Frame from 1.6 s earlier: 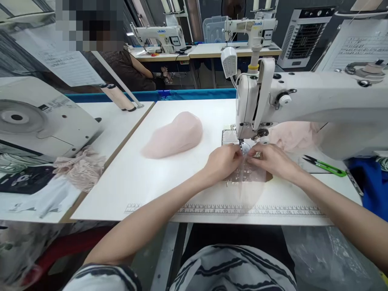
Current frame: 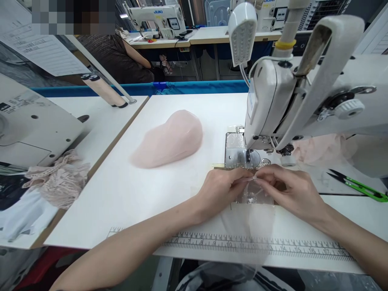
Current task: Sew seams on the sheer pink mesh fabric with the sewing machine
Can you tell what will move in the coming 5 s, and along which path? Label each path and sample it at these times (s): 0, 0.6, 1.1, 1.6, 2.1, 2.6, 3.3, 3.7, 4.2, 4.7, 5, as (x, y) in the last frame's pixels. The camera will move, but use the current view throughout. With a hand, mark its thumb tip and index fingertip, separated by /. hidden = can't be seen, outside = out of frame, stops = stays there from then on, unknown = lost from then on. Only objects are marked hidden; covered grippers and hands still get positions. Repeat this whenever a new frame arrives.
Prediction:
sheer pink mesh fabric piece: (250, 213) (247, 215) (245, 215) (246, 216) (248, 219) (250, 223) (254, 213) (252, 206) (252, 200) (253, 197) (254, 194)
left hand: (246, 179)/(253, 177) (249, 180)/(250, 178) (250, 181)/(252, 176) (250, 183)/(252, 177) (254, 185)/(247, 181) (255, 194)/(254, 193) (243, 185)/(249, 182) (248, 183)/(253, 174) (249, 180)/(251, 168) stops
right hand: (262, 181)/(255, 179) (259, 186)/(253, 181) (260, 183)/(256, 180) (260, 187)/(256, 182) (266, 188)/(256, 186) (269, 204)/(259, 210) (252, 172)/(250, 175) (264, 171)/(255, 164) (263, 172)/(257, 162) stops

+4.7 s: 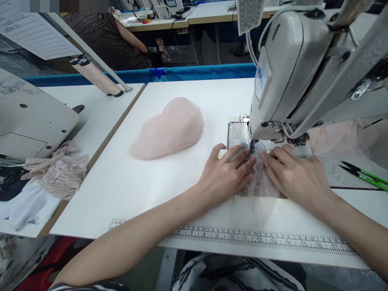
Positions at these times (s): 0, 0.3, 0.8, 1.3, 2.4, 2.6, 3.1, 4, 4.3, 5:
sheer pink mesh fabric piece: (256, 189) (256, 187) (256, 185) (257, 182) (255, 178) (256, 174) (255, 169) (253, 159) (255, 156) (255, 162)
left hand: (254, 172)/(256, 159) (254, 172)/(256, 158) (254, 170)/(256, 156) (234, 195)/(243, 194) (254, 185)/(238, 184) (247, 188)/(249, 183) (242, 184)/(254, 175) (252, 163)/(254, 161) (252, 165)/(251, 166) (247, 183)/(256, 173)
right hand: (270, 162)/(264, 152) (270, 162)/(265, 152) (271, 160)/(263, 148) (274, 187)/(275, 195) (269, 179)/(264, 183) (270, 180)/(261, 185) (269, 175)/(259, 177) (265, 164)/(259, 165) (266, 163)/(260, 162) (268, 171)/(262, 173)

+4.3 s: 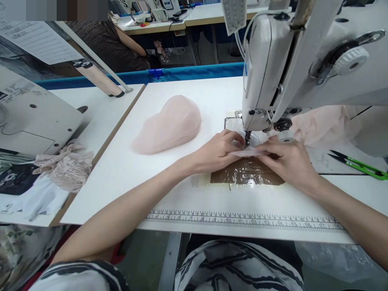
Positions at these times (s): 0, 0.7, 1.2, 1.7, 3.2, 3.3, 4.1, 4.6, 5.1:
sheer pink mesh fabric piece: (249, 147) (248, 153) (246, 145) (247, 150) (243, 156) (242, 158) (246, 161) stops
left hand: (245, 154)/(246, 157) (241, 171)/(250, 162) (240, 158)/(250, 149) (241, 161)/(247, 154) (239, 157)/(237, 151) (234, 152)/(242, 147) (237, 159)/(247, 152) (242, 163)/(248, 151) (242, 163)/(248, 150)
right hand: (259, 152)/(253, 153) (260, 159)/(255, 163) (260, 149)/(253, 147) (258, 155)/(250, 155) (265, 157)/(245, 154) (261, 161)/(244, 158) (256, 158)/(252, 152) (257, 155)/(253, 144) (258, 155)/(251, 143)

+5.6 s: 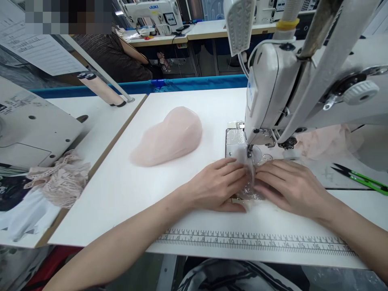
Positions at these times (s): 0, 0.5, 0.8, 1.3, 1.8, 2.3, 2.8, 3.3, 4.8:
sheer pink mesh fabric piece: (250, 173) (250, 172) (251, 171) (251, 173) (251, 172) (252, 169) (250, 165) (249, 160) (241, 145)
left hand: (250, 205)/(252, 178) (243, 180)/(252, 171) (244, 176)/(253, 164) (250, 180)/(252, 172) (244, 184)/(253, 175) (243, 177)/(252, 167) (242, 174)/(250, 167) (244, 179)/(249, 169) (248, 170)/(246, 153)
right hand: (260, 188)/(256, 178) (267, 181)/(255, 182) (267, 178)/(255, 178) (262, 182)/(255, 183) (265, 184)/(257, 186) (265, 177)/(256, 177) (263, 176)/(254, 172) (265, 174)/(254, 170) (268, 165)/(255, 158)

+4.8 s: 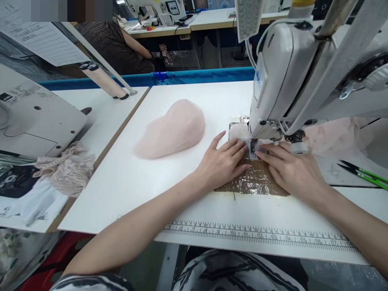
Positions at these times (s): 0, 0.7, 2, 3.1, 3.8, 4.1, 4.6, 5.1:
sheer pink mesh fabric piece: (244, 139) (238, 145) (247, 193) (246, 198) (251, 174) (260, 188) (257, 182) (240, 180)
left hand: (250, 165)/(249, 147) (241, 167)/(239, 172) (255, 178)/(252, 190) (256, 181)/(251, 192) (240, 171)/(247, 156) (242, 186)/(265, 172) (250, 176)/(250, 179) (230, 160)/(201, 185)
right hand: (271, 160)/(258, 153) (274, 164)/(259, 157) (266, 177)/(259, 170) (277, 166)/(265, 166) (274, 161)/(281, 170) (279, 180)/(267, 167) (269, 183)/(262, 178) (263, 183)/(264, 170)

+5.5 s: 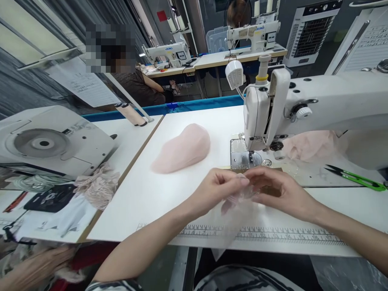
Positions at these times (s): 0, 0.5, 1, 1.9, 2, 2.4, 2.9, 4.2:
sheer pink mesh fabric piece: (233, 212) (247, 223) (242, 203) (246, 200) (248, 200) stops
left hand: (248, 181)/(234, 206) (241, 184)/(225, 185) (237, 177)/(246, 171) (250, 179)/(232, 183) (249, 180)/(233, 184) (247, 180)/(253, 177) (248, 180)/(251, 178) (248, 180)/(247, 167)
right hand: (251, 199)/(244, 181) (260, 199)/(260, 205) (250, 186)/(247, 179) (253, 177)/(252, 179) (255, 177)/(253, 179) (258, 179)/(253, 181) (257, 182)/(253, 182) (258, 174)/(255, 176)

